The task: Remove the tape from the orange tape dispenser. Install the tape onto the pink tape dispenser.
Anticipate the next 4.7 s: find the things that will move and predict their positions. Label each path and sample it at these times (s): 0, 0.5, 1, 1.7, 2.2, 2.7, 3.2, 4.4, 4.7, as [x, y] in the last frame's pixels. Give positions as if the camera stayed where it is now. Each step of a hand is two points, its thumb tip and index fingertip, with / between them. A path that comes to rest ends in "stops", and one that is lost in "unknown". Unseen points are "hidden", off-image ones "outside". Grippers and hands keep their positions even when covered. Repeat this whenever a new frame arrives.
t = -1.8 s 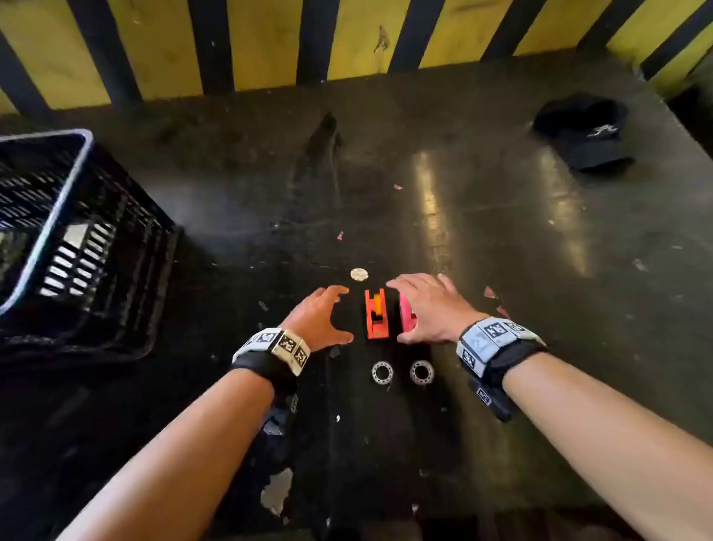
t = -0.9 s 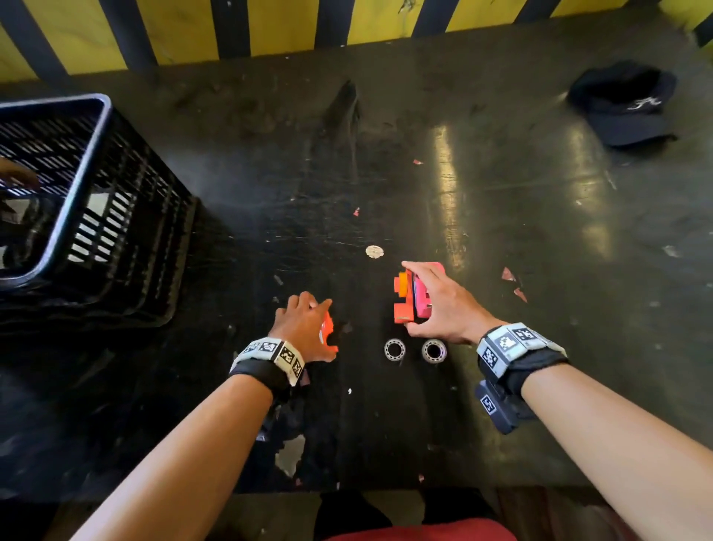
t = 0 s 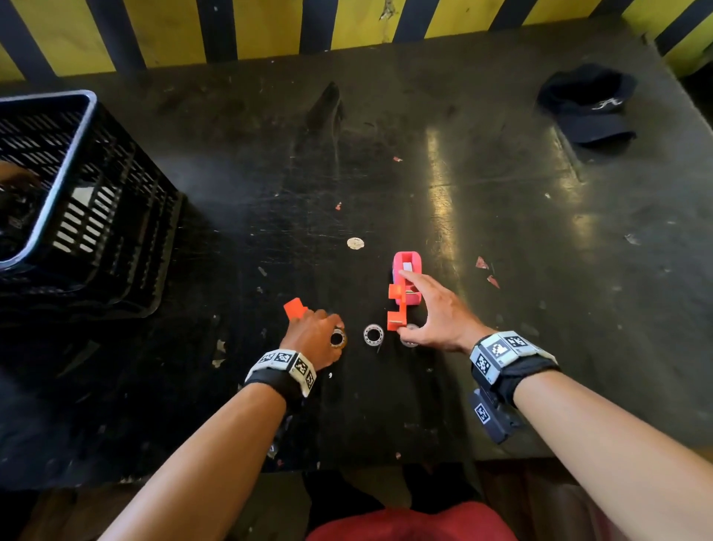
orange tape dispenser main body: [398, 307] [410, 312] [398, 303] [384, 288] [382, 293] [388, 284] [385, 284] [394, 289] [391, 292]
orange tape dispenser side piece: [295, 311] [295, 311] [295, 311] [295, 311] [303, 311] [364, 279] [367, 287] [383, 296] [379, 295]
white tape roll: [373, 335] [374, 324] [381, 288] [380, 269] [378, 276] [384, 265] [383, 265] [391, 269] [388, 273]
left hand: [340, 349]/[341, 323] [378, 332]/[382, 310] [377, 290]/[380, 276] [334, 303]/[323, 272] [326, 333]/[306, 291] [376, 300]/[369, 254] [377, 296]/[377, 254] [391, 280]/[394, 281] [386, 297]/[387, 295]
right hand: [402, 331]/[403, 272] [409, 335]/[411, 276] [396, 323]/[396, 266] [383, 306]/[384, 259] [382, 311]/[380, 266] [390, 300]/[386, 257] [387, 302]/[384, 256] [393, 304]/[397, 258] [390, 304]/[394, 262]

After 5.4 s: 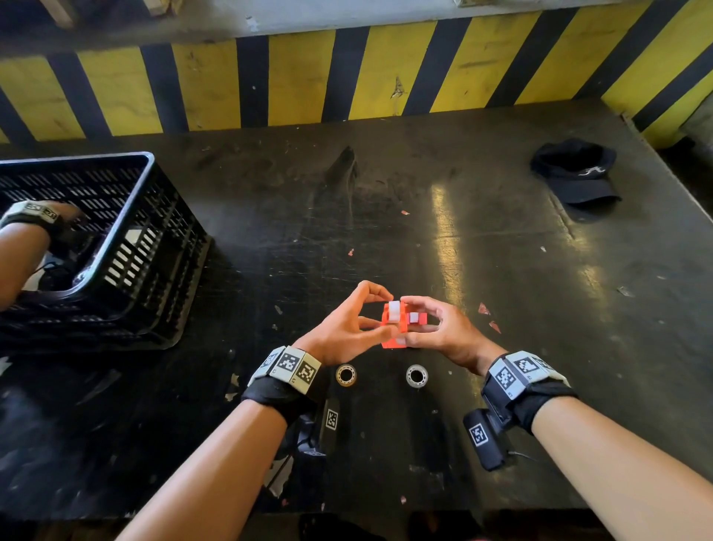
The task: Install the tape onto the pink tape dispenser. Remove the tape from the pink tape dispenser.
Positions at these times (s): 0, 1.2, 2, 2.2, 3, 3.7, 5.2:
orange tape dispenser main body: [397, 327] [379, 318] [375, 324] stops
orange tape dispenser side piece: [385, 326] [368, 313] stops
white tape roll: [394, 311] [376, 307] stops
white tape roll: hidden hidden [413, 312] [413, 314] [417, 312] [376, 313] hidden
left hand: [396, 326]/[391, 298] [377, 342]/[364, 274] [363, 338]/[353, 275] [376, 327]/[368, 279] [419, 325]/[418, 303] [375, 324]/[377, 303] [412, 382]/[424, 359]
right hand: [400, 341]/[402, 302] [377, 337]/[379, 292] [414, 342]/[416, 282] [415, 347]/[416, 290] [419, 359]/[419, 298] [413, 344]/[416, 282] [444, 356]/[447, 357]

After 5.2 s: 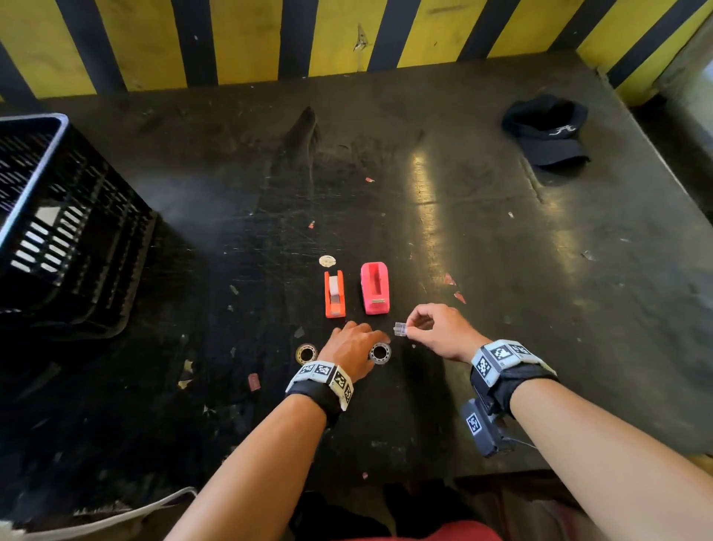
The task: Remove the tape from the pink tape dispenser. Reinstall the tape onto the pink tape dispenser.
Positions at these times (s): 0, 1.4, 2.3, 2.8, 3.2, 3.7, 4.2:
pink tape dispenser: [375, 288] [375, 288] [375, 285] [368, 291] [364, 286] [364, 283] [358, 275]
white tape roll: [380, 354] [366, 302] [374, 270] [368, 278] [366, 273] [365, 271] [357, 264]
left hand: [374, 358]/[387, 335] [364, 315]/[364, 293] [376, 283]/[374, 258] [369, 296]/[360, 259] [365, 272]/[369, 259] [361, 267]/[362, 266] [350, 311]/[356, 300]
right hand: [405, 332]/[409, 332] [391, 321]/[389, 296] [377, 321]/[380, 251] [370, 329]/[375, 255] [370, 320]/[373, 258] [365, 318]/[370, 255] [357, 314]/[362, 252]

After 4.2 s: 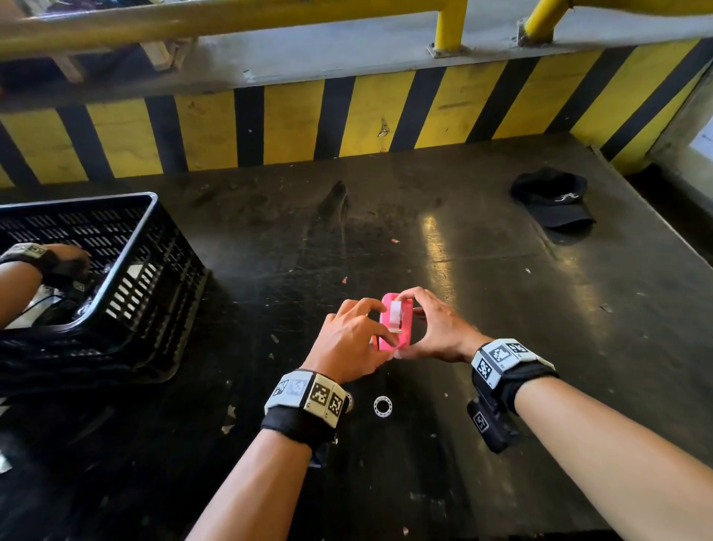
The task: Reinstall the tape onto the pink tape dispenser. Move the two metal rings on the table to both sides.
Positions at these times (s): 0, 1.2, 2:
pink tape dispenser: [396, 322] [403, 338] [401, 337]
white tape roll: [396, 312] [403, 332] [402, 331]
left hand: [391, 354]/[396, 344] [350, 382]/[345, 344] [345, 416]/[347, 389]
right hand: [396, 357]/[399, 302] [407, 370]/[401, 315] [383, 417]/[375, 395]

